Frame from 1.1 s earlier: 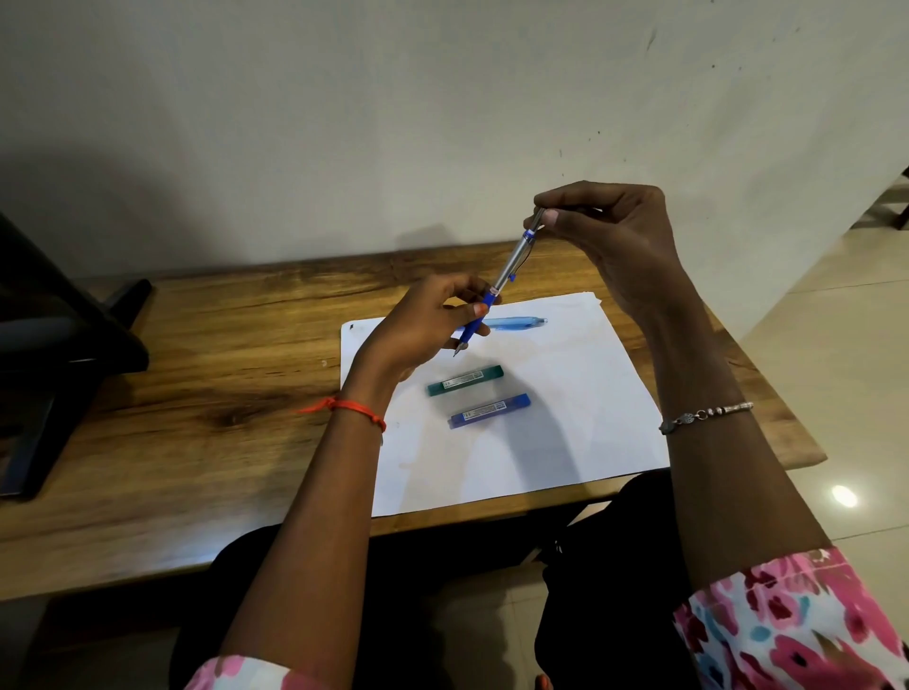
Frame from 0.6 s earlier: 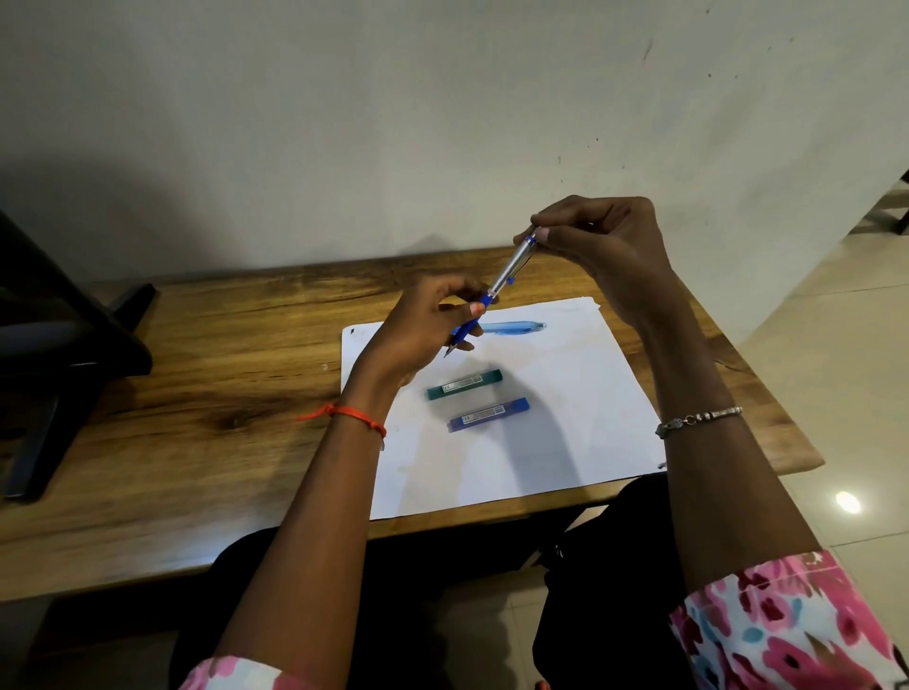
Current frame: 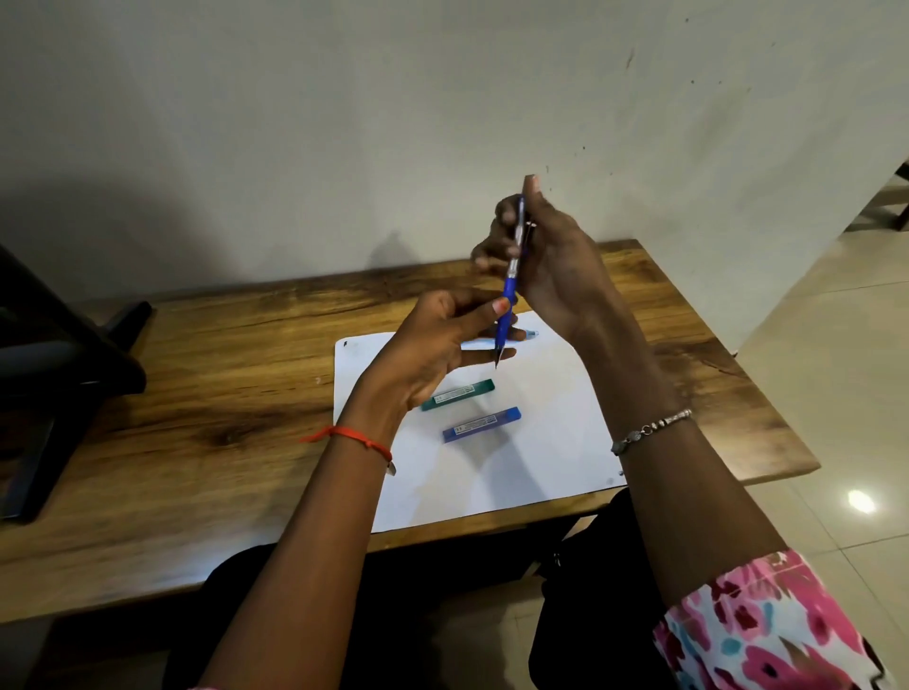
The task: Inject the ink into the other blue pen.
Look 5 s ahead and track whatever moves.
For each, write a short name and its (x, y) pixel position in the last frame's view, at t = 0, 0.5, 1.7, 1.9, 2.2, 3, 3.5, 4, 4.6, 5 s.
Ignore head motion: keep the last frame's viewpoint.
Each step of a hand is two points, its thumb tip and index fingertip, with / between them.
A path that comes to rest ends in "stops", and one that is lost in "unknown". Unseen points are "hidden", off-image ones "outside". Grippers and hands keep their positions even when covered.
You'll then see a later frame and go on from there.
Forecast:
blue and silver mechanical pencil: (511, 279) (589, 168) (595, 169) (598, 172) (595, 176) (583, 167) (582, 170) (574, 200) (564, 229) (569, 225)
left hand: (503, 305)/(518, 308) (491, 286)/(519, 289) (490, 278)/(521, 275) (491, 282)/(520, 276) (492, 281)/(517, 273) (501, 291)/(521, 285) (502, 304)/(519, 293) (490, 290)/(514, 284) (477, 282)/(503, 272) (477, 282)/(503, 273)
right hand: (534, 173)/(514, 225) (640, 51)/(626, 125) (658, 70)/(631, 115) (662, 75)/(633, 119) (659, 79)/(631, 120) (627, 42)/(602, 116) (630, 50)/(597, 126) (637, 112)/(607, 152) (632, 173)/(607, 191) (638, 165)/(613, 186)

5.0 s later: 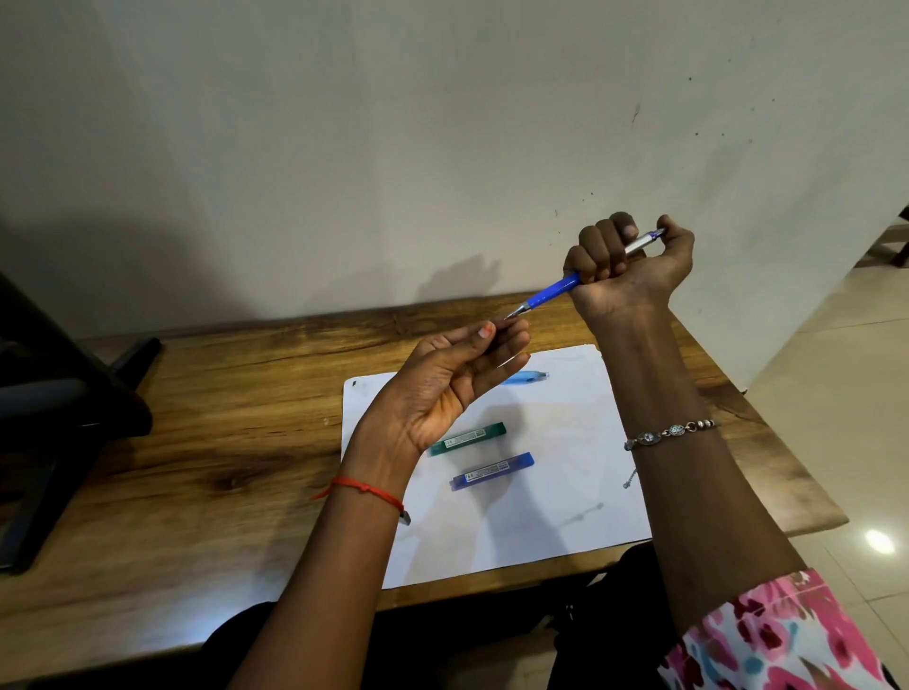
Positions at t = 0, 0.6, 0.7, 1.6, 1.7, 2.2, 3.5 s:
blue and silver mechanical pencil: (584, 275) (595, 269) (598, 268) (607, 267) (605, 268) (605, 268) (488, 389)
left hand: (493, 329)/(520, 322) (489, 324)/(522, 317) (485, 319)/(523, 315) (484, 315)/(527, 319) (485, 316)/(528, 319) (484, 315)/(530, 320) (376, 336)/(385, 351)
right hand: (651, 218)/(629, 239) (667, 220)/(642, 240) (669, 220)/(645, 240) (681, 213)/(650, 238) (679, 213)/(649, 238) (682, 216)/(643, 239) (532, 388)/(526, 373)

